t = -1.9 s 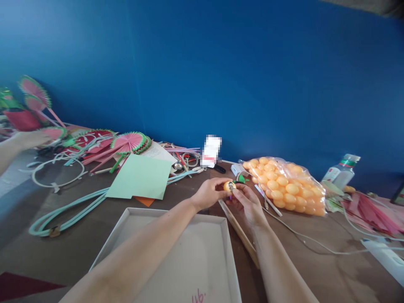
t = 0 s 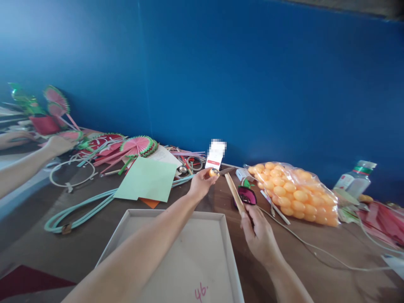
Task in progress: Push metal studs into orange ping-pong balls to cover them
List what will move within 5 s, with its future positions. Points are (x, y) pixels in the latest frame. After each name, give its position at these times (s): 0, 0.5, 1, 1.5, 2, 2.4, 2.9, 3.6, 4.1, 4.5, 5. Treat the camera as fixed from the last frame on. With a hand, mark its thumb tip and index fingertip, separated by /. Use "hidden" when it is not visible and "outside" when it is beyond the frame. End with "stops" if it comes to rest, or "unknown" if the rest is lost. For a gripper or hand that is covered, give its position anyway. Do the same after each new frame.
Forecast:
orange ping-pong ball with metal studs: (214, 173) (216, 174) (217, 174) (218, 174) (222, 174) (221, 173) (217, 172) (206, 168) (210, 171) (212, 172) (214, 173)
wooden-handled hammer: (241, 209) (247, 207) (246, 207) (244, 208) (245, 208) (246, 208) (245, 208) (241, 220) (242, 227) stops
left hand: (218, 176)/(216, 169) (220, 176)/(218, 168) (221, 176)/(219, 168) (221, 177)/(219, 168) (225, 179)/(224, 167) (224, 177)/(223, 167) (221, 174)/(219, 166) (211, 167)/(207, 164) (216, 171)/(212, 167) (218, 173)/(216, 170) (218, 174)/(217, 170)

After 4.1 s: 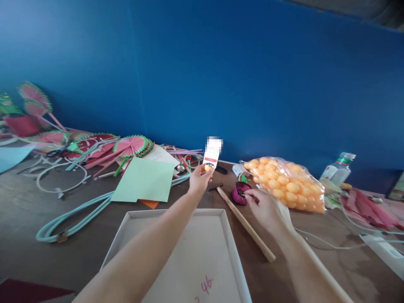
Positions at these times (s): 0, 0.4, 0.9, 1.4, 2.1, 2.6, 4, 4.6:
orange ping-pong ball with metal studs: (209, 168) (211, 169) (213, 170) (213, 170) (213, 171) (214, 171) (229, 179) (230, 181)
left hand: (215, 168)/(210, 164) (217, 169)/(214, 167) (217, 170)/(215, 167) (218, 170)/(215, 168) (218, 171)/(216, 168) (218, 171)/(216, 168) (232, 184)/(230, 174) (233, 188)/(233, 178)
right hand: (248, 195)/(244, 194) (242, 191)/(239, 191) stops

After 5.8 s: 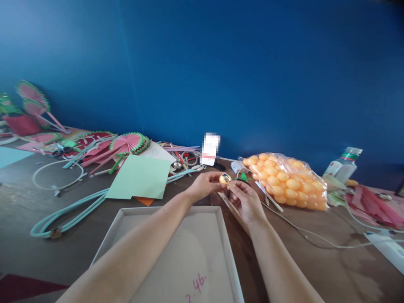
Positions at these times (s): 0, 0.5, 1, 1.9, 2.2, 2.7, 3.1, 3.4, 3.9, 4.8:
orange ping-pong ball with metal studs: (225, 179) (225, 180) (225, 179) (225, 179) (225, 179) (225, 180) (225, 181) (225, 182) (223, 177) (217, 173)
left hand: (229, 186)/(230, 177) (228, 186)/(228, 176) (228, 186)/(228, 175) (228, 186)/(228, 175) (229, 186)/(229, 175) (229, 187)/(229, 176) (228, 188)/(228, 177) (228, 188)/(229, 178) (227, 181)/(227, 175) (221, 173)/(221, 172)
right hand: (231, 185)/(231, 185) (231, 185)/(231, 185) (231, 184)/(231, 185) (231, 184)/(232, 185) (232, 184)/(231, 185) (231, 184)/(231, 185) (230, 185)/(231, 187) (229, 185)/(232, 187) (232, 184)/(233, 188) (229, 207)/(232, 206)

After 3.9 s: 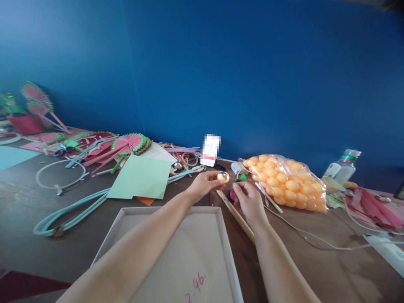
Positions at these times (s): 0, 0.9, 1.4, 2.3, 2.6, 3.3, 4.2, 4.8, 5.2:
orange ping-pong ball with metal studs: (223, 178) (217, 173) (203, 167) (210, 172) (210, 172) (211, 171) (200, 168) (202, 169) (205, 172)
wooden-handled hammer: (239, 219) (239, 219) (226, 213) (232, 204) (229, 204) (236, 203) (234, 208) (239, 221) (239, 221)
left hand: (227, 181)/(227, 175) (221, 174)/(221, 172) (204, 162)/(205, 165) (210, 164)/(212, 167) (210, 164)/(212, 169) (209, 164)/(212, 168) (196, 162)/(198, 163) (200, 163)/(201, 163) (203, 166)/(204, 165)
right hand: (232, 185)/(232, 189) (229, 207)/(231, 207) (231, 209)/(230, 206) (236, 206)/(233, 201) (235, 207)/(232, 202) (238, 206)/(235, 201) (234, 207)/(232, 201) (225, 213)/(215, 209) (217, 206)/(212, 201)

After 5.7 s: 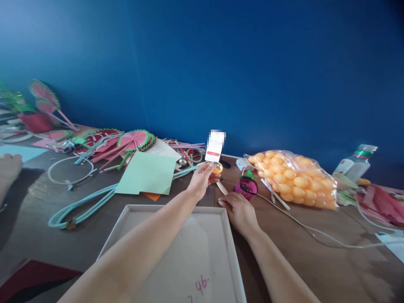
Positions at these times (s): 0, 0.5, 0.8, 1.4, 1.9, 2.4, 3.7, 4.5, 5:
orange ping-pong ball with metal studs: (217, 168) (228, 176) (231, 182) (231, 184) (233, 186) (234, 190) stops
left hand: (215, 163)/(217, 165) (225, 171)/(229, 173) (231, 179)/(234, 179) (232, 180)/(235, 181) (234, 183)/(238, 184) (236, 187)/(242, 188) (237, 189)/(240, 190) stops
right hand: (223, 201)/(220, 201) (238, 196)/(237, 193) (243, 196)/(240, 192) (247, 196)/(248, 193) (244, 196)/(243, 195) stops

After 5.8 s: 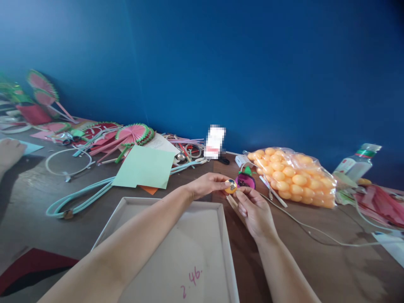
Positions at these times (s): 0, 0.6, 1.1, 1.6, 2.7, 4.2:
orange ping-pong ball with metal studs: (230, 186) (231, 186) (231, 187) (230, 188) (230, 189) (226, 173)
left hand: (234, 185)/(237, 187) (234, 185)/(236, 188) (235, 185)/(238, 186) (235, 185)/(238, 187) (235, 186)/(237, 189) (226, 170)/(228, 173)

